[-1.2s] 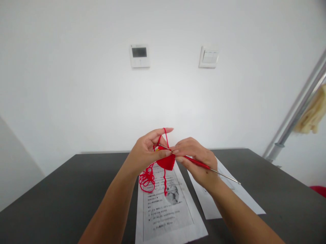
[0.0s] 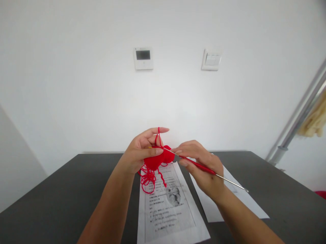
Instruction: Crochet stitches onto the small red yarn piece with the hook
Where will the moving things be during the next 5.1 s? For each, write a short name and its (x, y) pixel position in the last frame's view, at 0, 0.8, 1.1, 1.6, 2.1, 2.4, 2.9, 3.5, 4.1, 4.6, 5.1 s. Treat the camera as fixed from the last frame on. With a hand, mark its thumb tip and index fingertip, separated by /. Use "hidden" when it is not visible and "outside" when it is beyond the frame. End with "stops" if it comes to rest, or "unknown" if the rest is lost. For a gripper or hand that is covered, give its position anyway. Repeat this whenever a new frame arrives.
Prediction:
red-handled crochet hook: (203, 168) (207, 174) (211, 164) (206, 172) (206, 174) (208, 165) (210, 162) (210, 162) (209, 159) (207, 156) (215, 173)
small red crocheted piece: (154, 159) (148, 158) (150, 161) (163, 164) (166, 164) (166, 162) (164, 162) (159, 162) (160, 162) (160, 164) (168, 164)
left hand: (166, 151)/(168, 132) (159, 151)/(170, 138) (161, 156)/(170, 143) (173, 156)/(173, 134) (176, 158)/(176, 136) (175, 155)/(175, 135) (172, 149)/(172, 136) (170, 149)/(170, 136) (167, 149)/(169, 136) (170, 151)/(172, 139) (178, 156)/(179, 142)
right hand: (178, 160)/(174, 157) (182, 167)/(174, 163) (189, 159)/(184, 159) (180, 162)/(180, 160) (180, 162)/(177, 157) (184, 159)/(182, 156) (192, 158)/(190, 156) (192, 158)/(191, 155) (194, 155)/(191, 154) (192, 151)/(189, 154) (186, 163)/(186, 158)

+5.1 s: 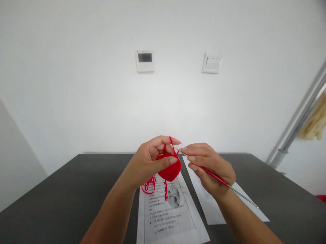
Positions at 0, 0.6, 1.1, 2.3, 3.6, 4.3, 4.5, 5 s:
red-handled crochet hook: (215, 176) (218, 168) (218, 168) (217, 175) (217, 164) (223, 166) (222, 171) (210, 177)
small red crocheted piece: (169, 167) (167, 163) (165, 160) (172, 164) (177, 168) (171, 168) (170, 164) (173, 163)
left hand: (179, 158)/(180, 145) (174, 153)/(173, 145) (171, 151)/(171, 144) (178, 157)/(180, 141) (178, 155)/(175, 131) (172, 156)/(175, 138) (169, 154)/(175, 136) (171, 153)/(173, 136)
right hand: (187, 166)/(187, 161) (197, 161)/(195, 159) (198, 161)/(195, 159) (189, 164)/(188, 159) (193, 159)/(194, 157) (196, 162)/(196, 165) (191, 164)/(190, 166) (183, 165)/(180, 165)

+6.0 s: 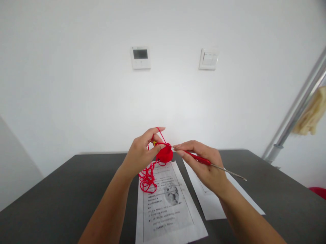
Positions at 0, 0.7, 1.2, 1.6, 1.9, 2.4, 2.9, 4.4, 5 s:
red-handled crochet hook: (201, 159) (199, 167) (194, 169) (199, 169) (201, 167) (213, 164) (210, 176) (218, 162) (211, 172)
small red crocheted piece: (164, 152) (165, 162) (167, 154) (163, 167) (162, 165) (149, 160) (165, 170) (163, 163) (163, 157)
left hand: (164, 144)/(165, 130) (170, 154)/(172, 140) (173, 149)/(171, 131) (172, 159)/(177, 143) (173, 156)/(176, 139) (161, 156)/(170, 143) (175, 164)/(177, 145) (169, 154)/(170, 144) (162, 148)/(167, 144)
right hand: (179, 152)/(175, 152) (177, 161)/(172, 160) (175, 155)/(172, 154) (175, 162)/(172, 160) (177, 161)/(173, 158) (190, 163)/(187, 159) (184, 169)/(180, 165) (191, 161)/(189, 159) (182, 160)/(179, 163)

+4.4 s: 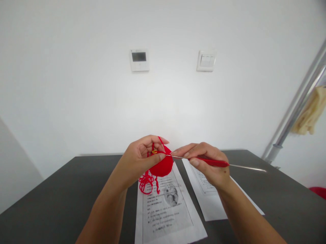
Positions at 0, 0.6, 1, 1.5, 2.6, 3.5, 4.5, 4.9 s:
red-handled crochet hook: (214, 163) (208, 173) (196, 177) (201, 176) (203, 162) (203, 176) (200, 173) (207, 166)
small red crocheted piece: (161, 164) (161, 158) (164, 159) (175, 160) (164, 163) (168, 169) (165, 168) (151, 162)
left hand: (167, 155)/(168, 145) (160, 150)/(166, 145) (163, 151)/(170, 150) (180, 152)/(174, 138) (168, 158)/(169, 149) (175, 163)/(179, 146) (174, 160)/(179, 147) (164, 158)/(173, 142)
right hand: (188, 162)/(186, 161) (180, 161)/(176, 164) (176, 161)/(171, 164) (177, 162)/(174, 161) (177, 159)/(174, 159) (178, 166)/(173, 163) (175, 161)/(172, 163) (179, 162)/(178, 160)

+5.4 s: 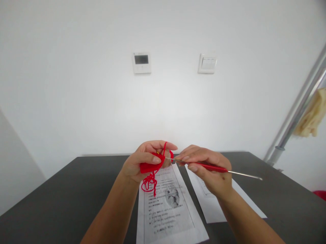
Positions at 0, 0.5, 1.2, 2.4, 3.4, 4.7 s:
red-handled crochet hook: (212, 168) (215, 169) (212, 160) (213, 162) (217, 172) (196, 175)
small red crocheted piece: (152, 163) (154, 165) (163, 169) (166, 166) (165, 166) (170, 157)
left hand: (162, 161)/(174, 150) (163, 164)/(177, 154) (173, 165)/(172, 160) (172, 156)/(172, 149) (169, 160)/(171, 155) (176, 147)/(174, 137)
right hand: (188, 167)/(185, 162) (189, 167)/(186, 165) (194, 160)/(189, 158) (186, 160)/(188, 158) (186, 166)/(183, 172) (178, 162)/(175, 157)

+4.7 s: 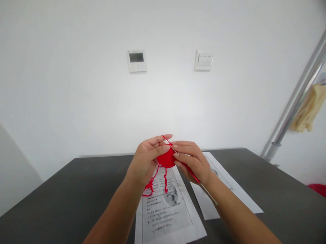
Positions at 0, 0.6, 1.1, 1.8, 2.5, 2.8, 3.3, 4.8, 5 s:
red-handled crochet hook: (193, 174) (196, 156) (204, 158) (195, 171) (199, 171) (194, 171) (187, 170) (201, 158) (202, 168)
small red crocheted piece: (167, 157) (161, 151) (161, 157) (160, 163) (160, 164) (164, 164) (164, 155) (146, 160) (155, 164)
left hand: (172, 146)/(171, 136) (161, 144)/(164, 137) (165, 151)/(166, 150) (167, 156)/(165, 154) (171, 157)/(172, 139) (177, 161)/(174, 138) (172, 148)/(167, 133) (158, 159)/(162, 148) (166, 159)/(166, 146)
right hand: (175, 161)/(170, 156) (175, 151)/(169, 149) (181, 156)/(180, 160) (175, 165)/(164, 159) (176, 166)/(166, 162) (174, 164)/(166, 162) (173, 155)/(167, 152) (183, 157)/(176, 157) (178, 162)/(176, 161)

